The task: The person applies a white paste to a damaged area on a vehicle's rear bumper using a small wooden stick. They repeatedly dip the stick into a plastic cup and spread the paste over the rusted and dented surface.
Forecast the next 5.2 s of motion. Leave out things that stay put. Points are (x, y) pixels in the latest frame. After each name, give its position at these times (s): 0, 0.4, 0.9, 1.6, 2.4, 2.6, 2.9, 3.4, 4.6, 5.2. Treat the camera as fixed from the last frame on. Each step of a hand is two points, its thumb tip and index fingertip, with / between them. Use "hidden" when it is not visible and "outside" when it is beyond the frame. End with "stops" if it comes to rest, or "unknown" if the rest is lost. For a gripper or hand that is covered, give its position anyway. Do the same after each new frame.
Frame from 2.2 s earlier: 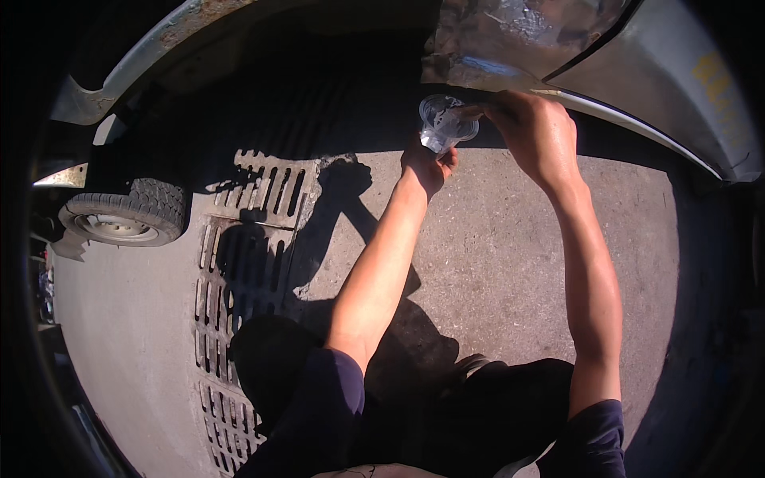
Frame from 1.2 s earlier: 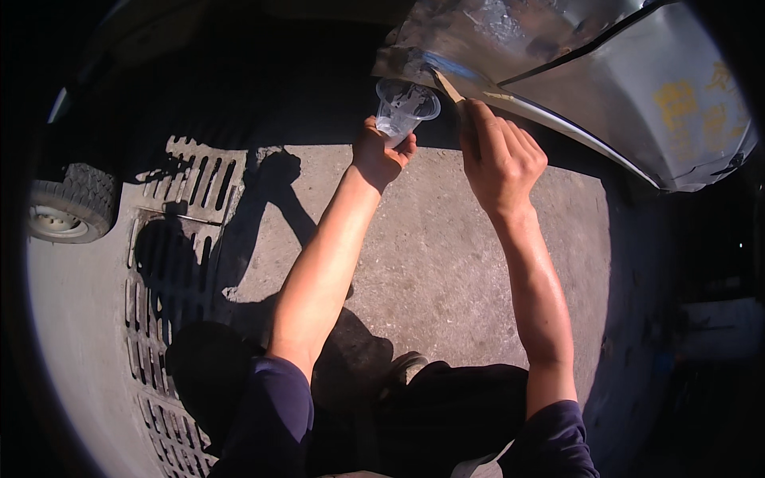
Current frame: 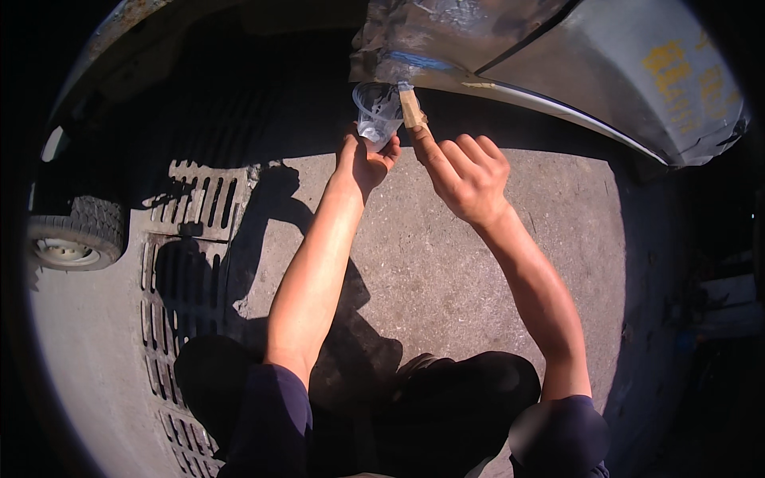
small flat wooden stick: (412, 108) (416, 105) (434, 96) (441, 104) (409, 105) (413, 104) (435, 106) (434, 112) (445, 105) (464, 111)
right hand: (430, 149)/(418, 126) (431, 142)/(421, 121) (448, 132)/(454, 110) (448, 139)/(453, 120) (433, 118)/(415, 124) (431, 114)/(410, 116) (459, 128)/(441, 122) (452, 134)/(432, 127) (460, 126)/(436, 119) (463, 140)/(463, 124)

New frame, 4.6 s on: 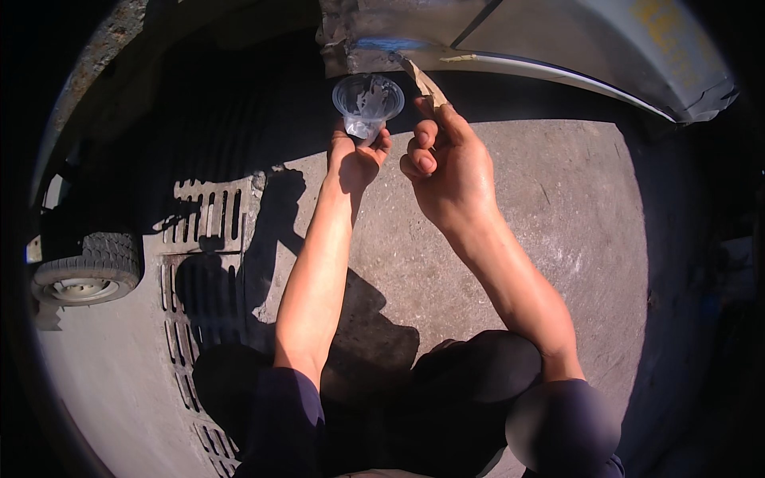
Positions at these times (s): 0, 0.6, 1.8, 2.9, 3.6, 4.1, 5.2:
clear plastic cup: (367, 104) (367, 104) (360, 107) (370, 99) (367, 94) (375, 90) (376, 92)
small flat wooden stick: (427, 86) (450, 89) (412, 96) (374, 77) (364, 67) (352, 67) (338, 69)
right hand: (446, 105)/(420, 102) (453, 120)/(451, 102) (420, 124)/(421, 110) (410, 98)/(395, 74) (381, 89)/(372, 58) (364, 81)/(353, 48) (371, 98)/(343, 85)

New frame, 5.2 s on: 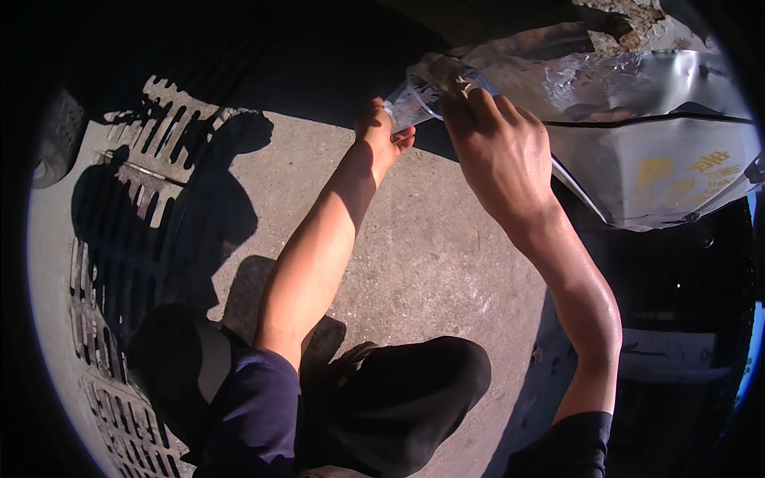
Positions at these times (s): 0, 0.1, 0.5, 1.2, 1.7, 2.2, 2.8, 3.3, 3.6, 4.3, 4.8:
clear plastic cup: (414, 100) (411, 101) (405, 102) (401, 102) (397, 105) (402, 106) (406, 108) (406, 108) (405, 108) (408, 117) (404, 118)
small flat wooden stick: (458, 86) (460, 84) (454, 79) (439, 86) (439, 86) (442, 94) (447, 103) (446, 110) (452, 114) (430, 127) (443, 125)
right hand: (464, 125)/(453, 101) (460, 120)/(447, 97) (452, 120)/(448, 102) (433, 127)/(432, 110) (428, 134)/(428, 117) (435, 137)/(436, 122) (446, 154)/(441, 128) (452, 162)/(442, 134) (455, 165)/(444, 131) (453, 133)/(443, 123) (464, 130)/(455, 120)

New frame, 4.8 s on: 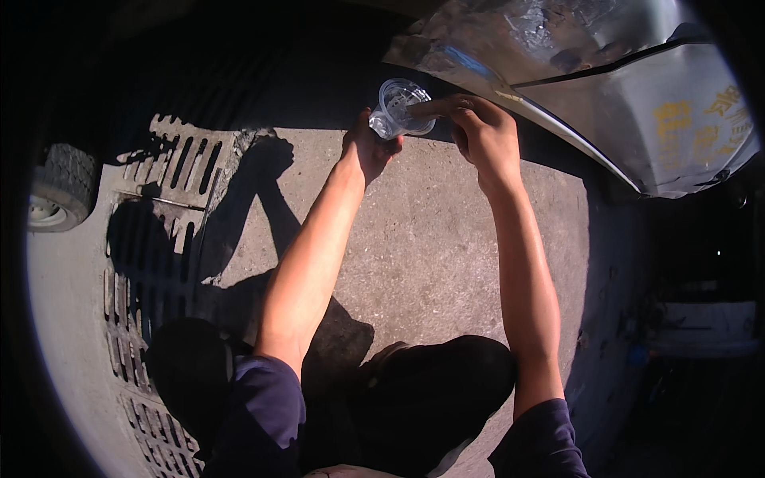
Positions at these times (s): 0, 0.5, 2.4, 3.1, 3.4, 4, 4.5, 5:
small flat wooden stick: (430, 109) (455, 96) (450, 107) (472, 111) (476, 108) (462, 120) (485, 121) (506, 117)
left hand: (365, 108)/(390, 115) (372, 100)/(390, 107) (376, 104)/(404, 115) (374, 104)/(398, 113) (384, 103)/(400, 108) (376, 99)/(397, 108) (378, 105)/(399, 114) (378, 105)/(399, 115)
right hand: (453, 109)/(443, 101) (484, 114)/(468, 110) (474, 155)/(471, 117) (488, 131)/(468, 118) (494, 133)/(481, 122) (472, 137)/(451, 132) (496, 145)/(476, 136) (516, 145)/(492, 133)

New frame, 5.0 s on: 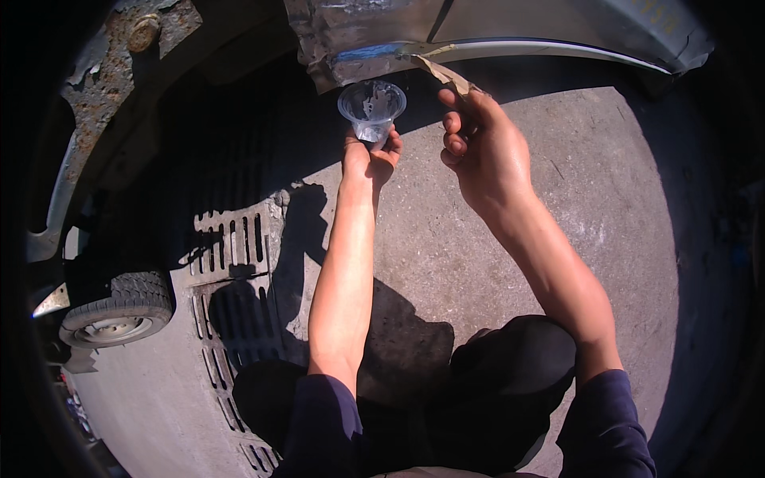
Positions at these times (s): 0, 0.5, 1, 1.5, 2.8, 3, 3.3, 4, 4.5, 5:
clear plastic cup: (372, 111) (374, 110) (371, 113) (378, 109) (378, 112) (391, 113) (400, 118) (403, 109) stops
small flat wooden stick: (443, 75) (422, 74) (399, 89) (431, 80) (459, 75) (438, 102) (418, 112) (436, 102) (446, 83) (454, 68)
left hand: (358, 124)/(381, 122) (358, 122)/(384, 118) (358, 125)/(379, 120) (367, 123)/(389, 119) (366, 121)/(393, 123) (368, 121)/(394, 121) (373, 113)/(397, 112) (385, 114)/(405, 114) (391, 116)/(412, 111) (394, 115)/(413, 112)
right hand: (472, 96)/(441, 99) (439, 98)/(426, 96) (425, 115)/(421, 97) (449, 106)/(448, 93) (478, 104)/(476, 83) (465, 115)/(457, 95) (438, 115)/(431, 113) (461, 105)/(447, 91) (476, 107)/(466, 77) (479, 97)/(472, 71)

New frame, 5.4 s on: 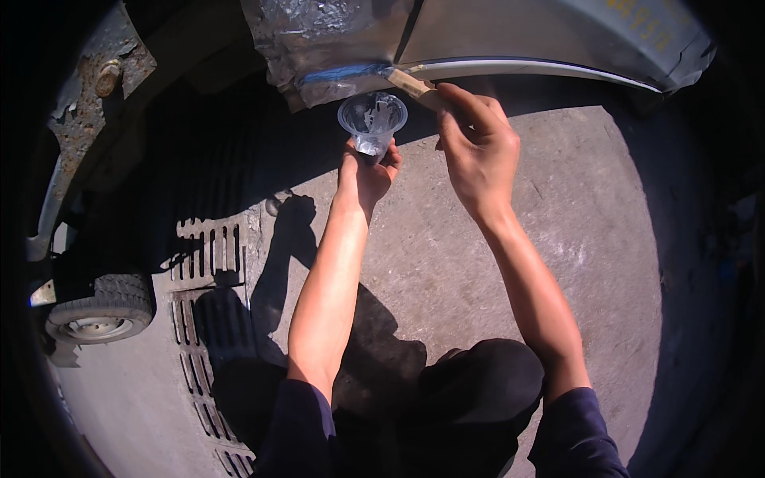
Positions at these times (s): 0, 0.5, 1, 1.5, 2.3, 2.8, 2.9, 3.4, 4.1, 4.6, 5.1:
small flat wooden stick: (416, 88) (419, 89) (421, 90) (424, 92) (395, 132) (431, 106) (430, 97) (418, 90) (407, 89) (396, 98) (395, 105)
right hand: (440, 111)/(441, 87) (441, 118)/(438, 91) (442, 122)/(434, 97) (444, 117)/(442, 95) (407, 134)/(409, 128) (457, 117)/(453, 101) (459, 114)/(457, 91) (442, 124)/(442, 100) (435, 124)/(434, 102) (424, 137)/(419, 113) (421, 147)/(416, 122)

